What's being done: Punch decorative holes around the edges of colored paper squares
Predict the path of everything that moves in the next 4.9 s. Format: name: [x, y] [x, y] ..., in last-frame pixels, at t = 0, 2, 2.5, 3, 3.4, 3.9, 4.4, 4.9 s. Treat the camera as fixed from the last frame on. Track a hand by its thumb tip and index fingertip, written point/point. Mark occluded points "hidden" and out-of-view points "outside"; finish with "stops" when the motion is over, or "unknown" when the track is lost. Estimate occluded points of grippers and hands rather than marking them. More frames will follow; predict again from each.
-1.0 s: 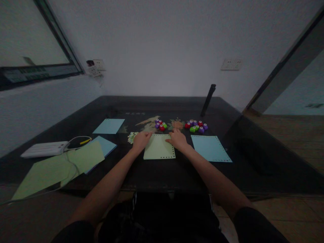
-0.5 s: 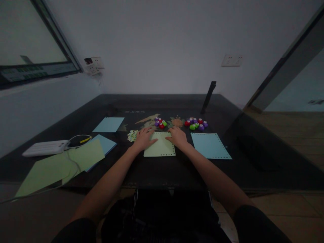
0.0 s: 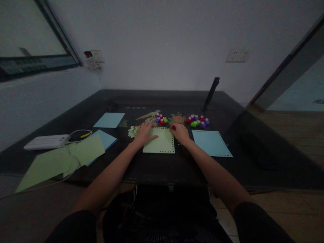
light green paper square with punched edges: [159, 140] [144, 114] [146, 115] [149, 114] [167, 114] [166, 116] [160, 115] [164, 113]
small green craft punch: [165, 119] [165, 119] [165, 119] [172, 118] [185, 130] [173, 136] [171, 135] [179, 132]
left hand: [157, 136]/[155, 127] [149, 123]/[148, 122] [151, 125]/[150, 124] [156, 127]/[155, 126] [174, 128]/[173, 126] [171, 130]/[170, 131] [168, 127]/[167, 127] [170, 128]/[169, 129]

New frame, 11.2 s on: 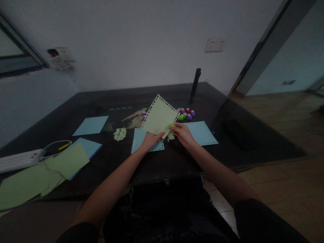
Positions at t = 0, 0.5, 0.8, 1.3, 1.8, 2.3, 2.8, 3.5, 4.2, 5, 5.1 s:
light green paper square with punched edges: [160, 115] [161, 115] [159, 116] [160, 115] [162, 116] [158, 115] [154, 114] [153, 114] [155, 113] [157, 115] [158, 115]
small green craft punch: [171, 126] [172, 125] [172, 125] [171, 125] [171, 124] [170, 125] [175, 123] [174, 126] [175, 123] [196, 108] [198, 107]
left hand: [164, 133]/[163, 136] [165, 133]/[165, 135] [166, 131]/[166, 126] [167, 131]/[167, 131] [166, 131]/[167, 133] [164, 129]/[166, 131] [162, 127]/[164, 132] [163, 127]/[163, 129] [161, 128]/[163, 129] [162, 130]/[163, 133] [162, 130]/[163, 133]
right hand: [169, 126]/[173, 126] [170, 126]/[173, 125] [170, 126]/[173, 125] [170, 126]/[172, 125] [170, 126]/[170, 125] [170, 126]/[170, 123] [176, 117]/[173, 124] [173, 122]/[175, 128] [171, 125]/[171, 121] unknown

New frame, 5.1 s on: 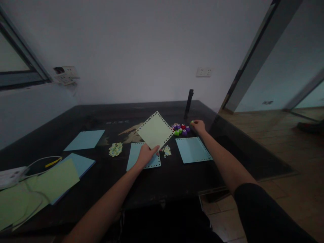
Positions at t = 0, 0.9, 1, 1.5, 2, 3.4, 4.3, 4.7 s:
light green paper square with punched edges: [155, 131] [162, 132] [163, 133] [167, 135] [175, 133] [193, 149] stops
left hand: [159, 146]/[160, 149] [160, 147]/[158, 152] [161, 147]/[159, 151] [157, 143]/[158, 144] [163, 140]/[161, 141] [184, 154]/[183, 153] stops
right hand: [191, 124]/[192, 123] [189, 122]/[188, 124] [185, 126]/[183, 129] [181, 138]/[181, 138] [186, 135]/[189, 136] [204, 148]/[204, 145] [204, 150]/[203, 147] [204, 150]/[203, 149]

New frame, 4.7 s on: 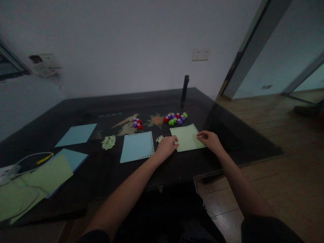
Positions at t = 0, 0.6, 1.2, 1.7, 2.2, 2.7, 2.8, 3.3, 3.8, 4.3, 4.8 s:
light blue paper square with punched edges: [137, 146] [137, 146] [137, 146] [137, 146] [137, 146] [137, 147] [136, 146] [139, 138] [137, 125] [138, 123] [139, 122]
left hand: [177, 145]/[178, 142] [179, 144]/[178, 142] [133, 138]/[133, 134] [135, 140]/[133, 133] [135, 141]/[133, 133] [134, 140]/[132, 133] [133, 139]/[131, 133] [131, 133]/[132, 131] [131, 132]/[132, 134] [132, 133]/[132, 135] [133, 132]/[134, 135]
right hand: [198, 138]/[197, 137] [198, 137]/[198, 135] [154, 136]/[152, 134] [148, 137]/[147, 133] [150, 133]/[148, 133] [149, 132]/[148, 132] [148, 132]/[147, 132] [152, 124]/[153, 123] [151, 128]/[151, 128] [150, 130]/[151, 130] [151, 131]/[151, 133]

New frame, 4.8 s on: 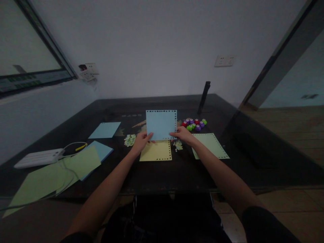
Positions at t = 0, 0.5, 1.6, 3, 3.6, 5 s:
light blue paper square with punched edges: [161, 125] [174, 116] [183, 118] [186, 119] [185, 118] [182, 121]
small red craft punch: [158, 129] [158, 129] [159, 129] [175, 137] stops
left hand: [154, 133]/[154, 136] [152, 133]/[153, 136] [161, 132]/[161, 127] [179, 139]/[177, 136] stops
right hand: [170, 135]/[170, 136] [178, 127]/[179, 128] [186, 131]/[188, 131] [185, 133]/[185, 134] [184, 133]/[184, 134] [182, 137]/[183, 137]

